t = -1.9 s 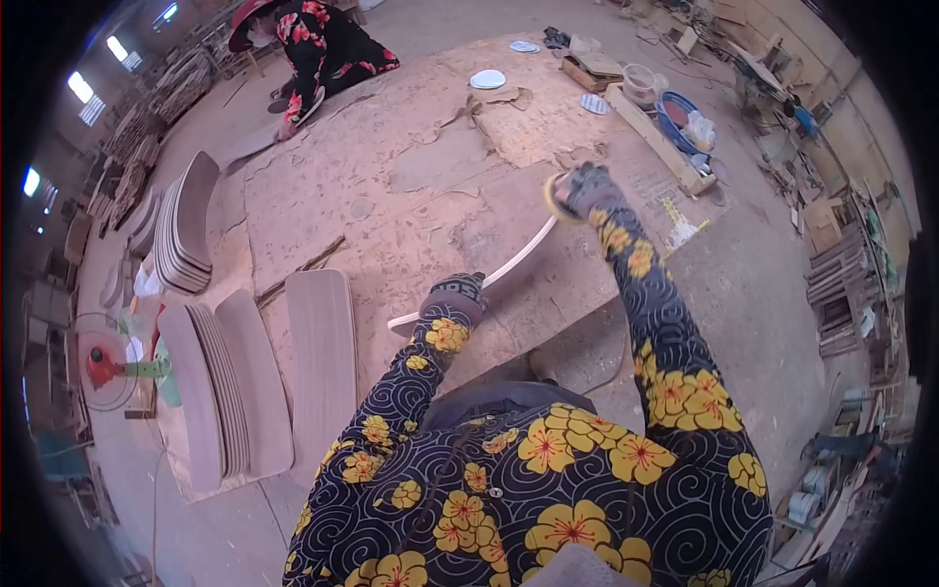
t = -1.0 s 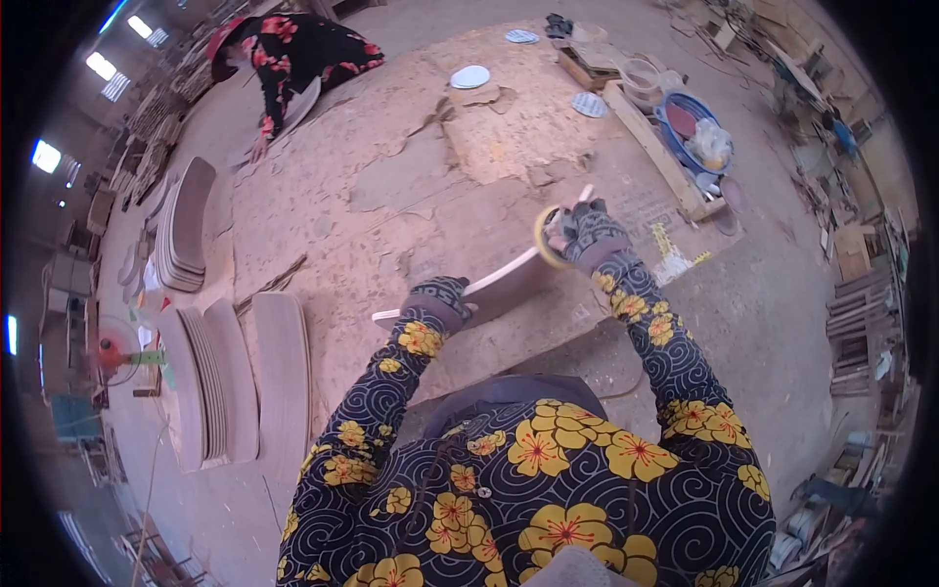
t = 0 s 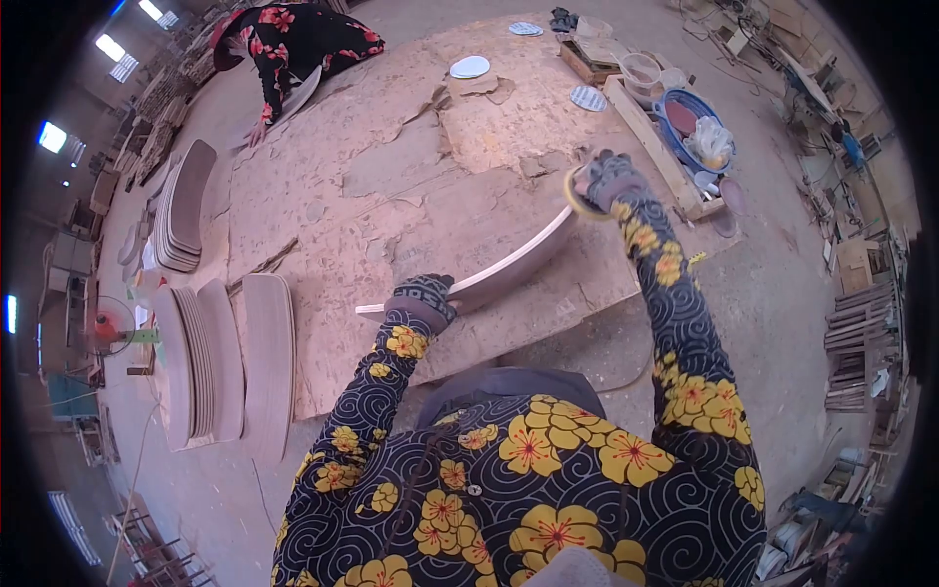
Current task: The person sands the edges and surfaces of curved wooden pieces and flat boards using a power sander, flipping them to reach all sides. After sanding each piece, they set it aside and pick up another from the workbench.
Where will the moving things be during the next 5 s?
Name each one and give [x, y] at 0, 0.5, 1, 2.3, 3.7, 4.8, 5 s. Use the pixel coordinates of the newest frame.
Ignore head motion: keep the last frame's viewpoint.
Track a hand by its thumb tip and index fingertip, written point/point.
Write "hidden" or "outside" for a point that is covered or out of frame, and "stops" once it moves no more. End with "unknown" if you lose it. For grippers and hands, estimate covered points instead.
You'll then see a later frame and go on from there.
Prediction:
curved wooden piece: [493, 273] [486, 275] [478, 282] [462, 279] [476, 272] [448, 288] [482, 269]
power sander with yellow pad: [587, 191] [546, 217] [509, 259] [497, 266] [407, 304] [492, 261] [407, 304]
left hand: [459, 304]/[445, 282] [453, 305]/[443, 285] [455, 306]/[445, 285] [455, 298]/[440, 275] [395, 312]/[393, 285] stops
right hand: [584, 194]/[585, 175] [534, 213]/[540, 188] [508, 267]/[509, 239] [497, 292]/[497, 265] [410, 328]/[406, 305] [483, 259]/[494, 234] [401, 312]/[416, 275]

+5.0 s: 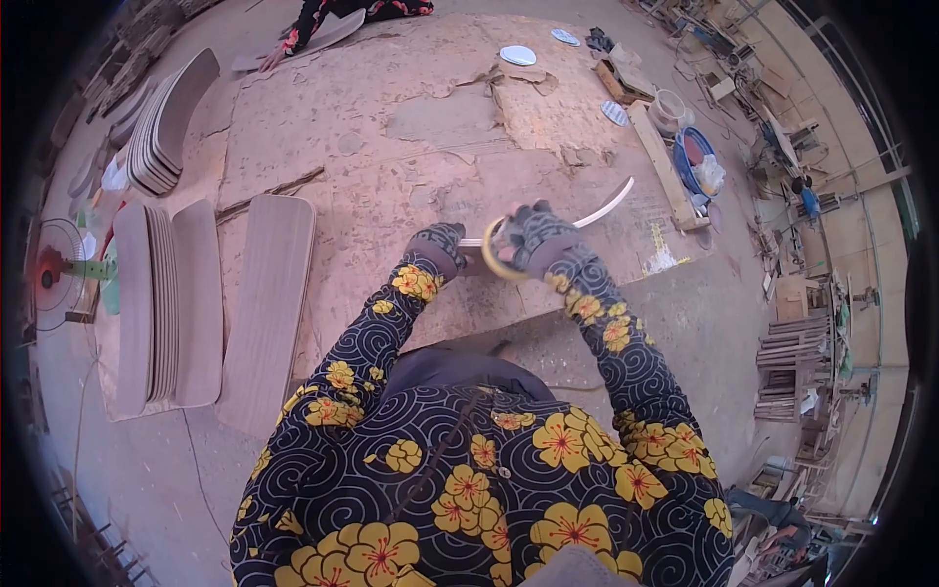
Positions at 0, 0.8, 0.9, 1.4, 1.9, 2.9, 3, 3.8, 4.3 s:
curved wooden piece: [565, 229] [459, 274] [440, 284] [458, 272] [439, 273] [459, 269] [445, 271] [511, 253] [513, 247]
power sander with yellow pad: [508, 245] [502, 254] [503, 247] [551, 214] [524, 232] [524, 251] [526, 249] [631, 308] [620, 311]
left hand: [468, 258]/[456, 233] [372, 291]/[361, 276] [341, 297]/[330, 289] [458, 284]/[449, 268] [457, 283]/[446, 265] [458, 282]/[450, 264] [475, 279]/[466, 261] [523, 266]/[525, 253] [554, 291]/[558, 279]
right hand: [506, 251]/[517, 220] [507, 262]/[509, 231] [506, 255]/[511, 223] [552, 215]/[549, 199] [529, 239]/[527, 224] [523, 259]/[531, 235] [525, 263]/[533, 235] [638, 301]/[650, 297] [608, 317]/[632, 312]

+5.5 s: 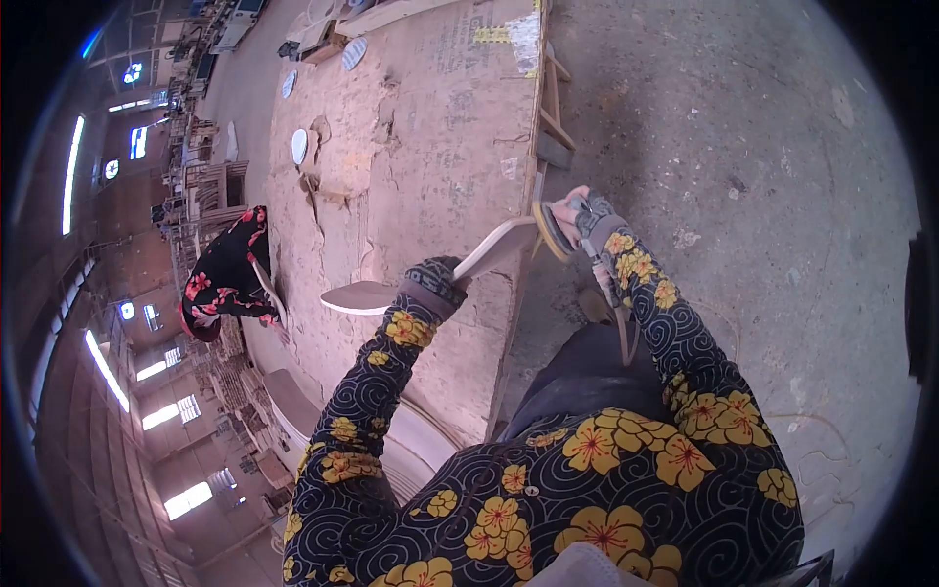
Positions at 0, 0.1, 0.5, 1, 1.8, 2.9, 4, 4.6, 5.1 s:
curved wooden piece: [433, 289] [433, 292] [429, 288] [426, 291] [431, 295] [425, 285] [426, 284] [424, 284] [414, 288]
power sander with yellow pad: [559, 226] [544, 221] [558, 223] [511, 225] [531, 211] [554, 214] [556, 212] [553, 214] [502, 228]
right hand: [551, 208]/[561, 199] [542, 208]/[551, 194] [550, 200]/[560, 192] [498, 225]/[496, 193] [532, 190]/[538, 176] [548, 196]/[564, 187] [550, 194]/[562, 187] [547, 193]/[557, 185] [499, 232]/[513, 193]

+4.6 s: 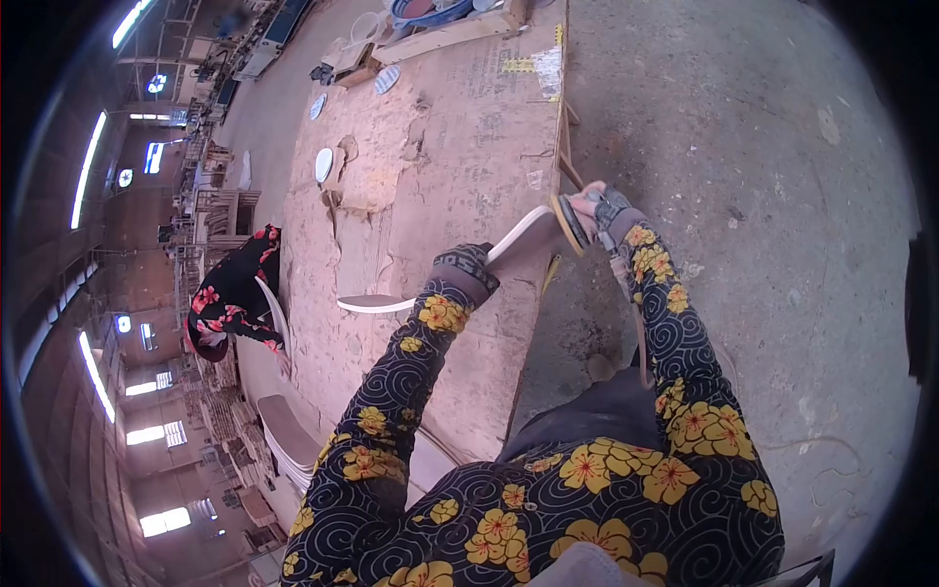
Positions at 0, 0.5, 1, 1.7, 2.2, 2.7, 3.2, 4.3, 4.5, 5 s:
curved wooden piece: [452, 280] [441, 284] [442, 286] [458, 286] [462, 294] [459, 284] [454, 279] [447, 275] [434, 289] [429, 298]
power sander with yellow pad: [575, 220] [537, 213] [516, 231] [578, 217] [571, 220] [564, 209] [573, 217] [586, 231] [547, 215] [538, 217]
left hand: [492, 273]/[487, 249] [496, 272]/[487, 252] [495, 278]/[486, 257] [500, 279]/[488, 260] [505, 283]/[492, 272] [501, 275]/[489, 266] [494, 270]/[486, 255] stops
right hand: [570, 199]/[579, 195] [535, 215]/[547, 181] [515, 237]/[512, 211] [567, 205]/[574, 196] [570, 211]/[575, 203] [561, 202]/[566, 190] [567, 202]/[577, 193] [584, 210]/[593, 211] [543, 203]/[558, 175] [522, 213]/[541, 175]

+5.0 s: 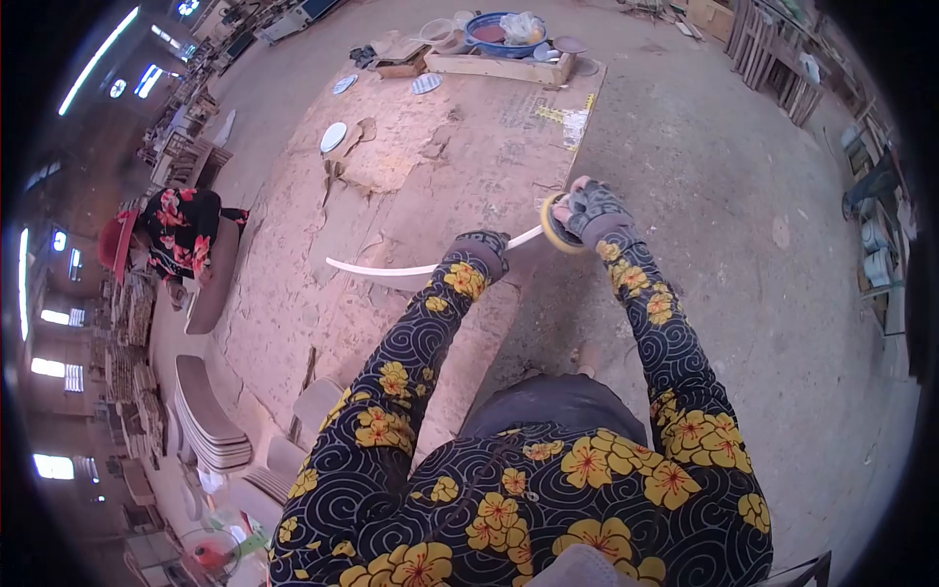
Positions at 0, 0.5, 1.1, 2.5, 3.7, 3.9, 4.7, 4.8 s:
curved wooden piece: [439, 269] [445, 276] [444, 281] [434, 297] [426, 329] [427, 313] [431, 323] [436, 312]
power sander with yellow pad: [565, 220] [535, 221] [547, 203] [524, 192] [431, 293] [392, 357] [421, 299] [456, 230]
left hand: [503, 262]/[502, 242] [446, 292]/[437, 274] [435, 299]/[422, 280] [437, 307]/[419, 292] [390, 382]/[374, 369] stops
right hand: [557, 211]/[574, 191] [529, 221]/[533, 203] [539, 198]/[554, 180] [519, 193]/[521, 155] [420, 296]/[415, 273] [384, 367]/[381, 339] [431, 309]/[415, 293] [454, 229]/[449, 209]

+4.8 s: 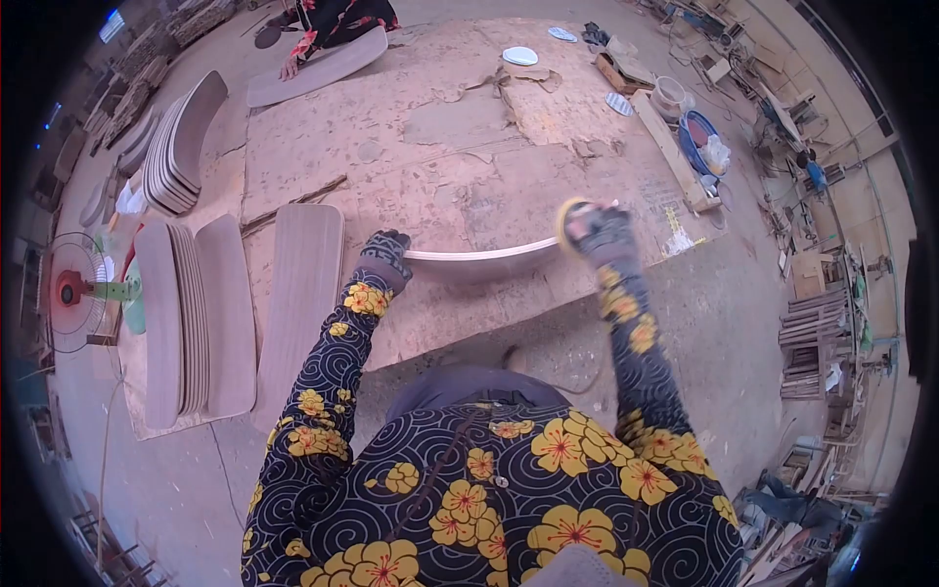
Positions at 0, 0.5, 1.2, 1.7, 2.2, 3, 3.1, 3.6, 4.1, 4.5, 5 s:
curved wooden piece: [500, 260] [523, 255] [539, 255] [579, 154] [502, 250] [481, 229] [482, 230] [498, 223] [502, 222] [489, 237] [508, 252]
power sander with yellow pad: [578, 226] [488, 260] [644, 239] [663, 315] [663, 259] [543, 191] [492, 213] [598, 184] [584, 189] [506, 219] [535, 216]
left hand: [408, 268]/[403, 243] [409, 271]/[399, 254] [457, 276]/[443, 242] [573, 167]/[545, 147] [446, 248]/[461, 245] [427, 294]/[409, 279] [424, 294]/[410, 278] [426, 297]/[417, 284] [457, 263]/[453, 250] [464, 269]/[459, 257] [472, 281]/[465, 266]
right hand: [579, 225]/[589, 209] [492, 267]/[499, 258] [646, 239]/[645, 233] [664, 317]/[681, 304] [662, 263]/[681, 244] [534, 190]/[536, 172] [486, 210]/[489, 194] [588, 170]/[600, 166] [580, 178]/[594, 173] [511, 201]/[522, 185] [527, 202]/[540, 187]

